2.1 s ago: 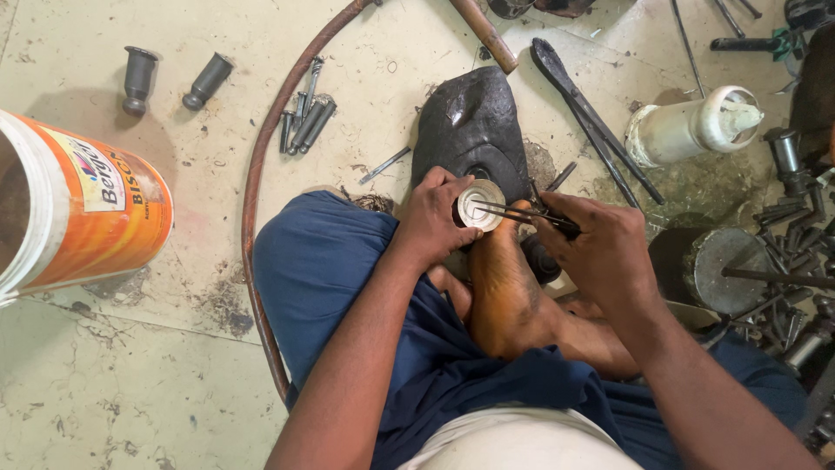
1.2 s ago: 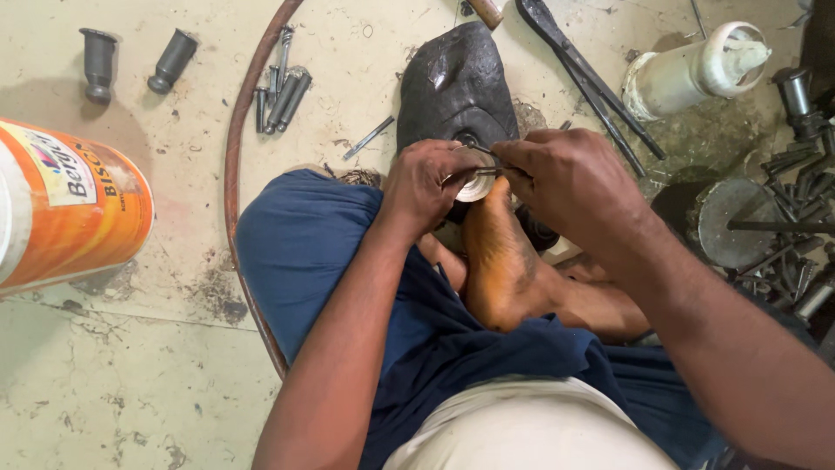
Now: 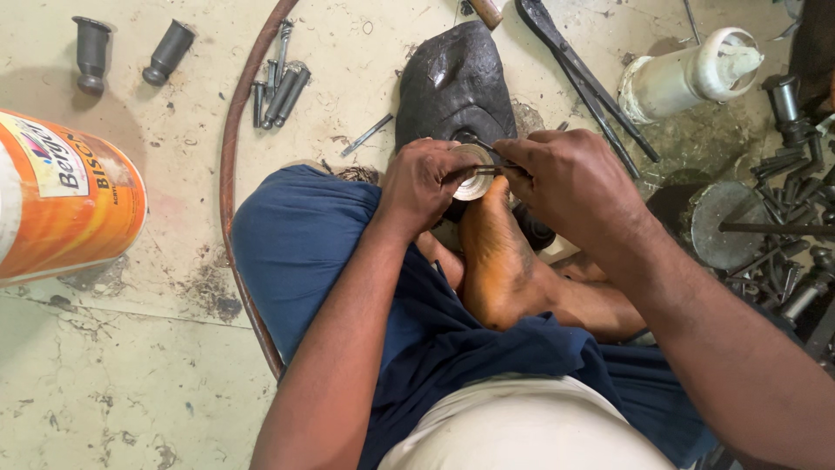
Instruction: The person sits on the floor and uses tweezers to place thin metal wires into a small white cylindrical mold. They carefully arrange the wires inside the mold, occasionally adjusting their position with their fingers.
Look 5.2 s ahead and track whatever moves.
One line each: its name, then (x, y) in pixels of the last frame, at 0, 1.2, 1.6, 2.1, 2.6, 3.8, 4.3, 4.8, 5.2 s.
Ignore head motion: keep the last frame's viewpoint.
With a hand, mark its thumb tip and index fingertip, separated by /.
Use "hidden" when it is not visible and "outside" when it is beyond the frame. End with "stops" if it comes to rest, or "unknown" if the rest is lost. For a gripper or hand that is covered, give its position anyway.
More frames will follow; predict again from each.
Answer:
left hand: (478, 170)/(481, 158) (474, 172)/(486, 148) (470, 168)/(481, 147) (470, 166)/(480, 151) (469, 167)/(478, 153) (470, 164)/(478, 150) (475, 165)/(486, 138) (481, 161)/(491, 149) (480, 160)/(488, 149)
right hand: (505, 175)/(500, 149) (524, 174)/(502, 169) (537, 157)/(516, 137) (532, 158)/(516, 140) (532, 161)/(514, 139) (527, 159)/(510, 140) (517, 164)/(491, 141) (517, 164)/(481, 140) (506, 172)/(487, 141)

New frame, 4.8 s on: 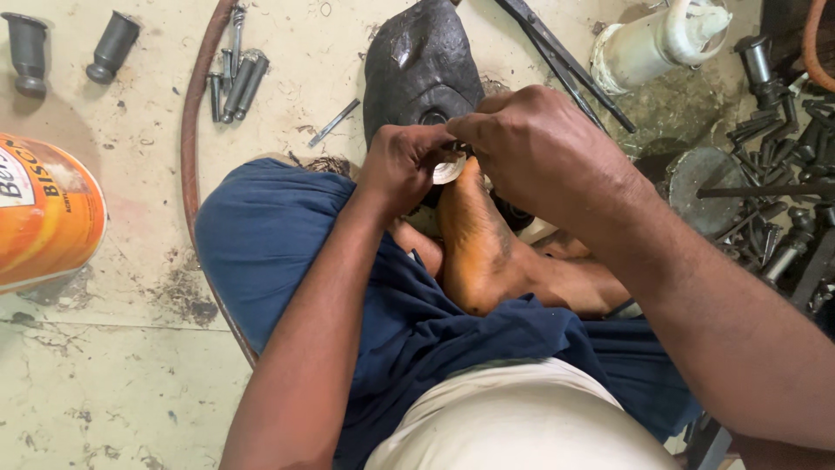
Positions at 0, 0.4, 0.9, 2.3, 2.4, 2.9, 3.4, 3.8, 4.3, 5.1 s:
dark metal tweezers: (462, 146) (465, 146) (463, 148) (461, 150) (462, 150) (462, 152) (472, 152) (479, 152) (488, 153) (508, 164)
left hand: (456, 148)/(465, 134) (455, 147)/(462, 135) (454, 149)/(461, 135) (451, 148)/(462, 136) (453, 148)/(462, 136) (452, 151)/(461, 137) (453, 157)/(458, 143) (449, 164)/(456, 146) (440, 129)/(435, 94) (451, 191)/(449, 119)
right hand: (489, 147)/(450, 126) (478, 157)/(457, 126) (476, 158)/(455, 130) (473, 159)/(454, 133) (473, 159)/(454, 133) (479, 164)/(454, 134) (463, 157)/(455, 55) (397, 118)/outside (492, 166)/(482, 124) (519, 187)/(515, 154)

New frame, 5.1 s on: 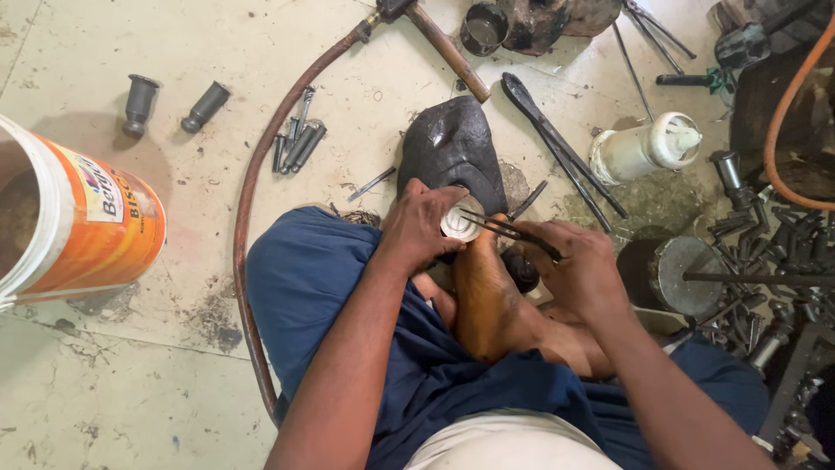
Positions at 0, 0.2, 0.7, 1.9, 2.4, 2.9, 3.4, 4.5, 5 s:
small white cylindrical mold: (462, 219) (464, 219) (460, 218) (459, 220) (459, 218) (459, 215) (451, 212) (449, 211) (445, 209)
dark metal tweezers: (511, 231) (512, 230) (500, 223) (479, 209) (476, 205) (487, 208) (481, 206) stops
left hand: (460, 248)/(463, 190) (461, 249)/(464, 190) (460, 246)/(461, 193) (445, 203)/(443, 199) (443, 200)/(434, 209) (441, 199)/(421, 194) (434, 206)/(428, 214) (436, 201)/(413, 207) (432, 216)/(429, 230)
right hand: (520, 250)/(518, 224) (519, 246)/(515, 219) (510, 241)/(503, 212) (497, 211)/(502, 207) (488, 199)/(503, 205) (495, 211)/(505, 205) stops

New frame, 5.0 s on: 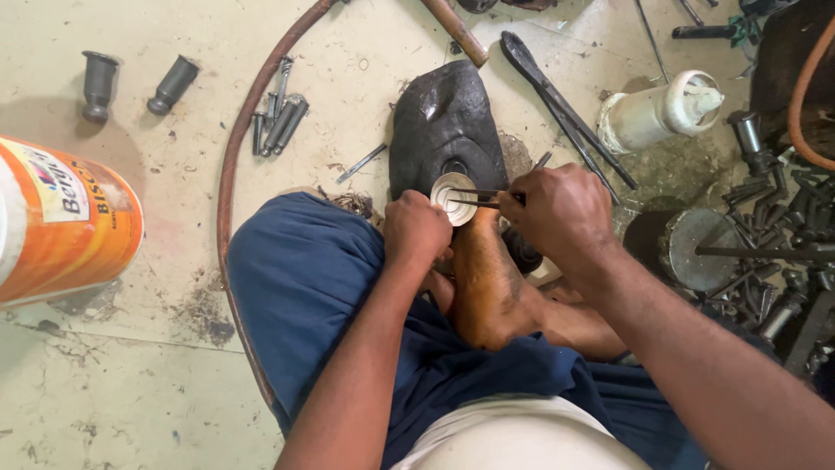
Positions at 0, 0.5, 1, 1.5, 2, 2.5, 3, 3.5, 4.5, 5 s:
small white cylindrical mold: (453, 200) (452, 206) (486, 317) (547, 375) (546, 377) (528, 365) (526, 363) (522, 361) (502, 352) (502, 353)
dark metal tweezers: (488, 198) (550, 215) (592, 291) (573, 305) (573, 307) (556, 298) (556, 297) (550, 296) (527, 295) (534, 294)
left hand: (439, 208)/(436, 222) (439, 211)/(437, 223) (497, 303)/(485, 280) (554, 366)/(548, 345) (547, 372)/(550, 346) (532, 362)/(532, 333) (532, 357)/(530, 330) (530, 358)/(524, 328) (509, 347)/(502, 318) (510, 348)/(504, 319)
right hand: (500, 204)/(515, 197) (565, 221)/(567, 221) (596, 327)/(586, 321) (552, 365)/(561, 323) (552, 370)/(563, 326) (541, 359)/(548, 318) (540, 357)/(547, 318) (536, 354)/(542, 319) (521, 346)/(527, 318) (522, 350)/(532, 319)

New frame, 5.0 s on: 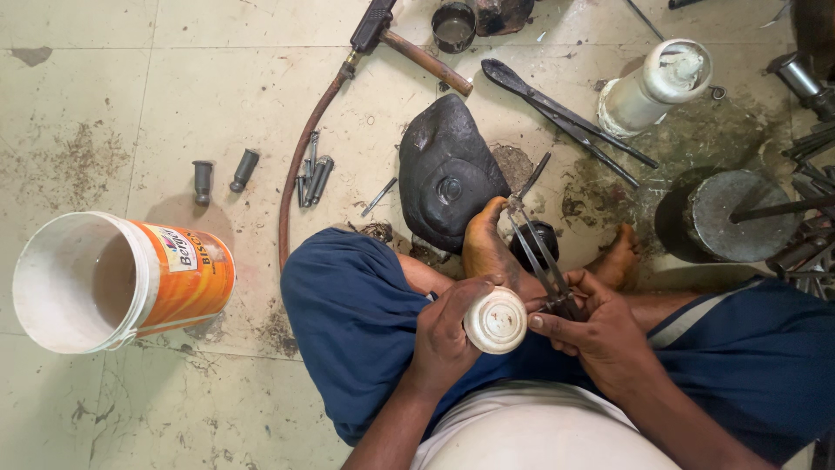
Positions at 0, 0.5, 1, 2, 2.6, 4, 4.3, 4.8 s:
small white cylindrical mold: (494, 320) (508, 323) (507, 316) (464, 237) (472, 198) (467, 194) stops
dark metal tweezers: (544, 264) (558, 264) (562, 256) (552, 241) (518, 211) (492, 198) (487, 192) (467, 188)
left hand: (507, 315)/(488, 287) (499, 329)/(496, 287) (503, 343)/(505, 313) (452, 241)/(453, 238) (471, 217)/(457, 185) (470, 215)/(454, 171) stops
right hand: (535, 319)/(551, 289) (549, 317)/(564, 287) (552, 308)/(565, 281) (573, 281)/(572, 264) (526, 227)/(530, 201) (503, 211)/(500, 189) (494, 204)/(494, 181) (477, 193)/(475, 183)

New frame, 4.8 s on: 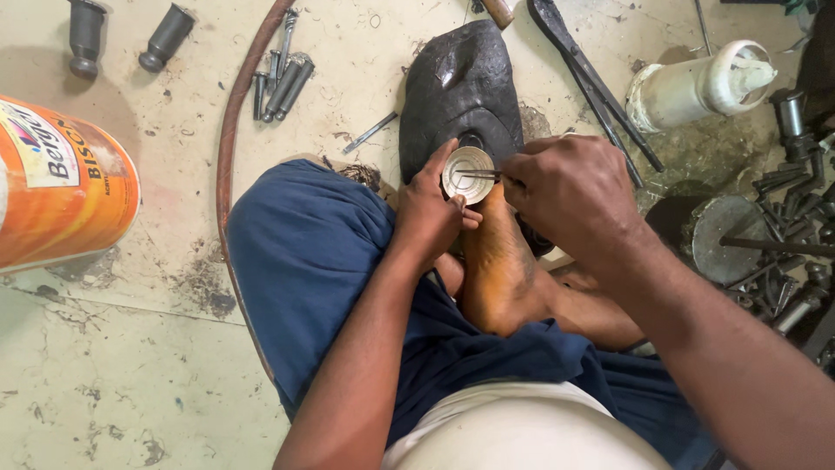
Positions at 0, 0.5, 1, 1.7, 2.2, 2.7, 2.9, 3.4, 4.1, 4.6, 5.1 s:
left hand: (460, 196)/(456, 141) (457, 187)/(460, 141) (453, 181)/(456, 140) (443, 163)/(439, 168) (458, 147)/(439, 142) (445, 174)/(420, 171) (447, 139)/(425, 139) (448, 164)/(420, 162) (442, 152)/(418, 154) (437, 171)/(419, 172) (439, 183)/(427, 186)
right hand: (506, 185)/(504, 171) (510, 175)/(507, 175) (520, 164)/(525, 149) (518, 175)/(529, 154) stops

